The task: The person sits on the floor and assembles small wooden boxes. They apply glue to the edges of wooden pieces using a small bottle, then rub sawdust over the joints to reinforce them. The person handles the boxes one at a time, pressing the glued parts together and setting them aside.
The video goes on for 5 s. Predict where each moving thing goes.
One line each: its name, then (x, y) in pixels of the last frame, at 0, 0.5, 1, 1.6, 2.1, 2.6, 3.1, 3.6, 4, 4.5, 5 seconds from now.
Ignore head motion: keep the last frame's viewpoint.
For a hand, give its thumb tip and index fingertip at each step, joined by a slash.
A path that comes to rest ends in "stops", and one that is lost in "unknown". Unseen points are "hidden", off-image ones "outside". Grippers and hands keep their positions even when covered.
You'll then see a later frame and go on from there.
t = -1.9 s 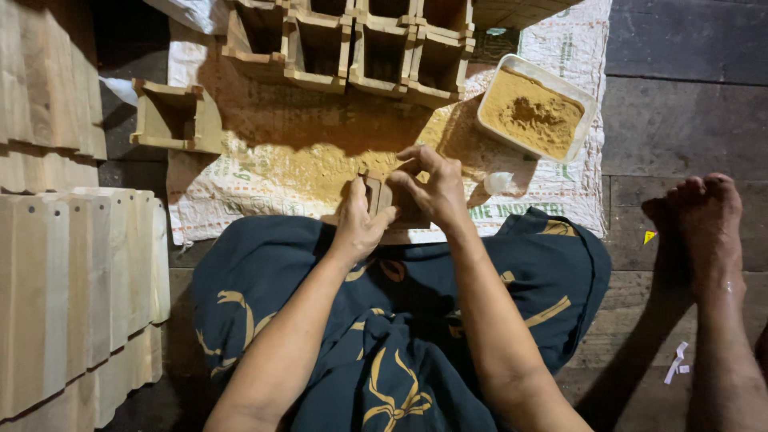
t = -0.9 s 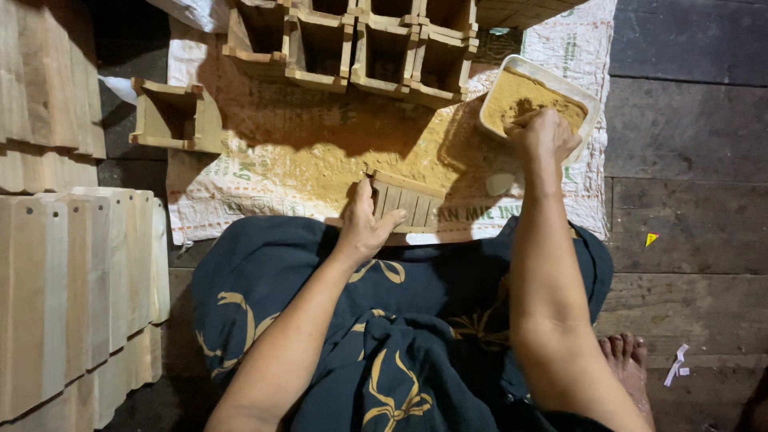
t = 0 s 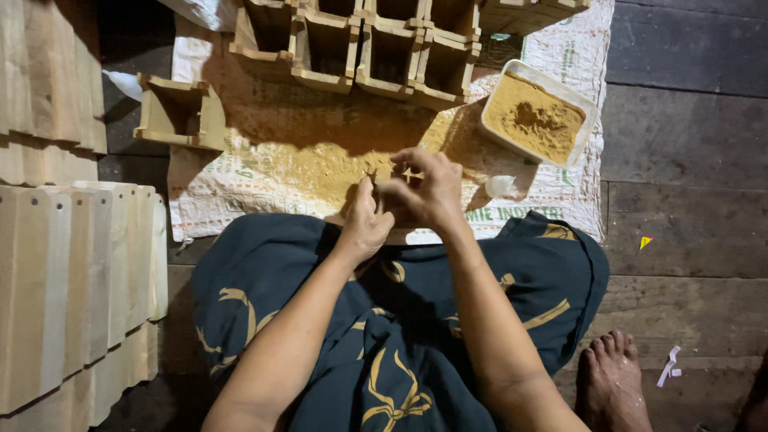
small slatted wooden box: (398, 202) (397, 203) (397, 198) (398, 195) (399, 197) (398, 199) (398, 204) (398, 197) (394, 196) (386, 189) (386, 194)
left hand: (385, 226)/(380, 193) (400, 224)/(384, 192) (413, 217)/(382, 173) (401, 211)/(364, 177) (392, 215)/(370, 193) (397, 214)/(372, 183) (380, 225)/(398, 203) (392, 215)/(369, 185) (381, 213)/(363, 189) (385, 200)/(364, 185) (374, 192)/(351, 182)
right hand: (388, 189)/(396, 167) (387, 180)/(402, 167) (433, 167)/(434, 159) (415, 194)/(432, 170) (418, 199)/(439, 166) (406, 179)/(414, 166) (378, 195)/(395, 162) (418, 170)/(425, 167) (429, 177)/(430, 176) (464, 194)/(472, 190) (480, 184)/(494, 189)

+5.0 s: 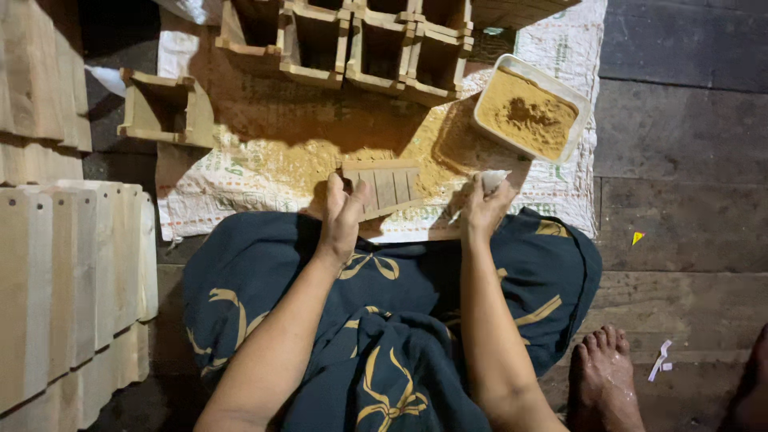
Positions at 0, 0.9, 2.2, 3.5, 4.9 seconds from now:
small white glue bottle: (492, 181) (386, 189) (386, 188) (380, 188) (412, 184)
left hand: (368, 186)/(346, 177) (344, 181)/(371, 165) (339, 176)/(378, 181) (344, 179)/(380, 167) (336, 173)/(384, 165)
right hand: (476, 178)/(490, 183) (392, 204)/(397, 189) (389, 203)/(400, 185) (386, 197)/(385, 189) (419, 196)/(420, 186)

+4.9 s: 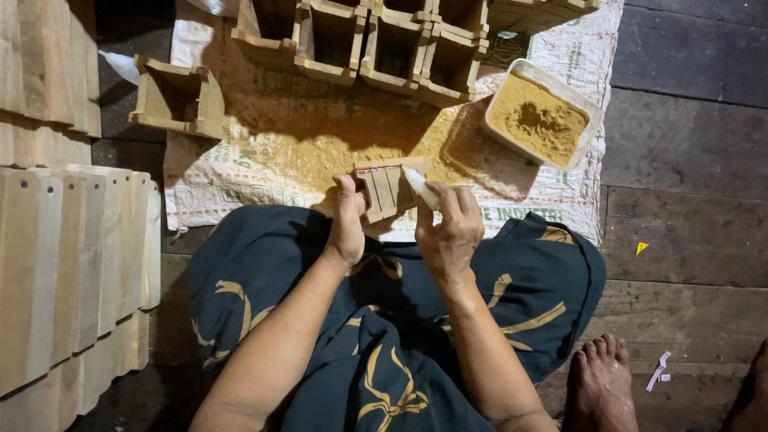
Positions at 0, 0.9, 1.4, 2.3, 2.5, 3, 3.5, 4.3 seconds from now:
small slatted wooden box: (390, 188) (390, 188) (382, 181) (358, 157) (373, 177) (386, 190) (367, 188) (373, 190)
small white glue bottle: (420, 187) (440, 187) (494, 169) (486, 167) stops
left hand: (344, 174)/(391, 167) (340, 178)/(377, 166) (371, 196)/(361, 173) (363, 198)/(337, 163) (352, 189)/(341, 172) (385, 204)/(377, 192) (350, 182)/(352, 180) (366, 194)/(355, 186)
right hand: (426, 199)/(428, 190) (440, 198)/(447, 189) (483, 189)/(505, 174) (408, 207)/(419, 186) (397, 214)/(414, 180) (411, 184)/(410, 197) (525, 127)/(531, 124) (422, 184)/(424, 183)

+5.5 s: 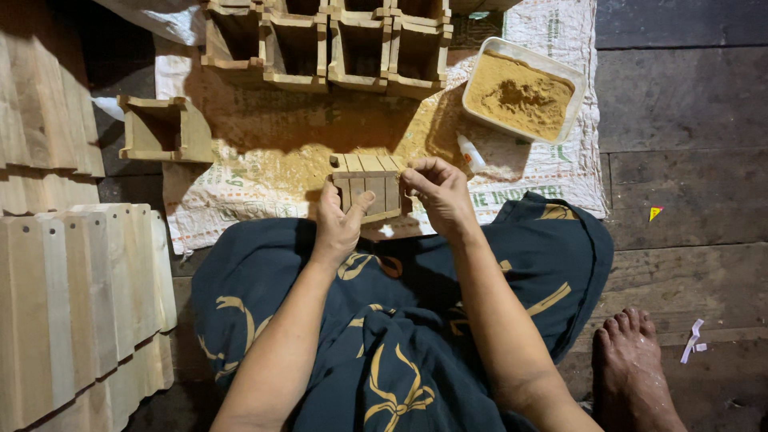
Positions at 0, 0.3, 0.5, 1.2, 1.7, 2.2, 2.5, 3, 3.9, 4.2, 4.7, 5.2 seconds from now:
left hand: (372, 198)/(358, 182) (369, 198)/(354, 183) (370, 200)/(357, 185) (369, 210)/(357, 194) (373, 204)/(359, 188) (375, 202)/(361, 186) (378, 200)/(364, 182) (378, 197)/(363, 181) (357, 203)/(362, 192) (378, 197)/(372, 174) (372, 197)/(366, 184) (375, 202)/(372, 185)
right hand: (399, 180)/(406, 172) (407, 182)/(412, 173) (408, 184)/(412, 172) (411, 186)/(416, 175) (415, 181)/(415, 176) (402, 191)/(418, 176) (394, 191)/(417, 174) (397, 194)/(421, 168) (463, 133)/(462, 148) (393, 177)/(392, 184) (372, 215)/(382, 181) (371, 210)/(378, 177)

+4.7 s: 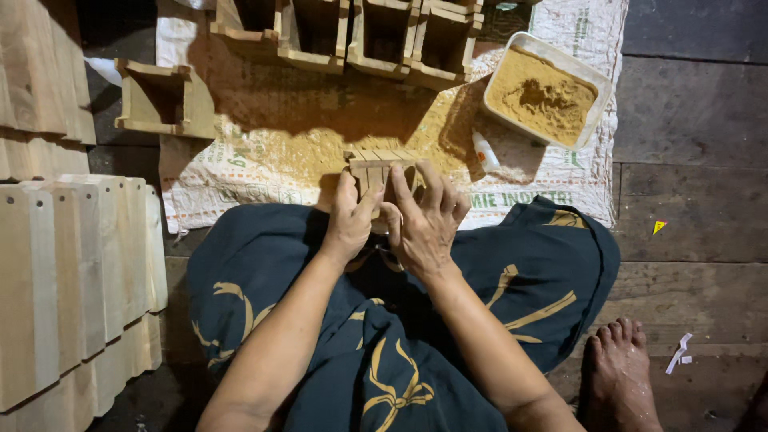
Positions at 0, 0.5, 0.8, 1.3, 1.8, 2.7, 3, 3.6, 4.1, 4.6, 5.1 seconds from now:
small slatted wooden box: (383, 180) (391, 180) (389, 178) (391, 179) (400, 185) (394, 187) (392, 185) (394, 179) (394, 182) (412, 188) (411, 189)
left hand: (381, 190)/(375, 175) (383, 195)/(382, 178) (389, 190)/(384, 176) (385, 194)/(381, 181) (398, 200)/(386, 184) (399, 207)/(388, 191) (399, 206)/(393, 185) (401, 215)/(390, 194) (406, 207)/(393, 186) (406, 215)/(390, 201) (406, 214)/(394, 200)
right hand: (383, 211)/(396, 175) (381, 205)/(391, 171) (394, 204)/(404, 171) (385, 205)/(390, 181) (515, 112)/(516, 116) (398, 173)/(397, 178) (378, 204)/(382, 172) (383, 212)/(386, 189) (371, 213)/(372, 176) (527, 118)/(534, 115) (482, 134)/(493, 145)

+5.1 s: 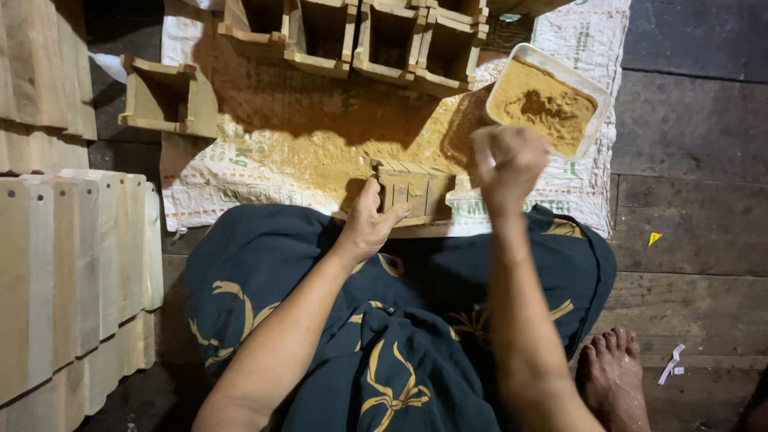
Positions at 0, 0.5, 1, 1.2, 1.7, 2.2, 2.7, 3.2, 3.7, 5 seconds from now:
left hand: (405, 218)/(394, 203) (383, 221)/(385, 202) (399, 218)/(394, 197) (401, 217)/(391, 203) (403, 223)/(396, 204) (406, 215)/(393, 198) (409, 215)/(395, 200) (420, 210)/(391, 203) (397, 214)/(381, 202) (410, 213)/(389, 202)
right hand: (483, 141)/(493, 152) (386, 200)/(384, 182) (382, 221)/(384, 195) (379, 216)/(377, 188) (380, 218)/(375, 186) (387, 216)/(385, 186) (405, 206)/(401, 178) (417, 210)/(412, 194) (467, 186)/(471, 169) (430, 193)/(453, 168)

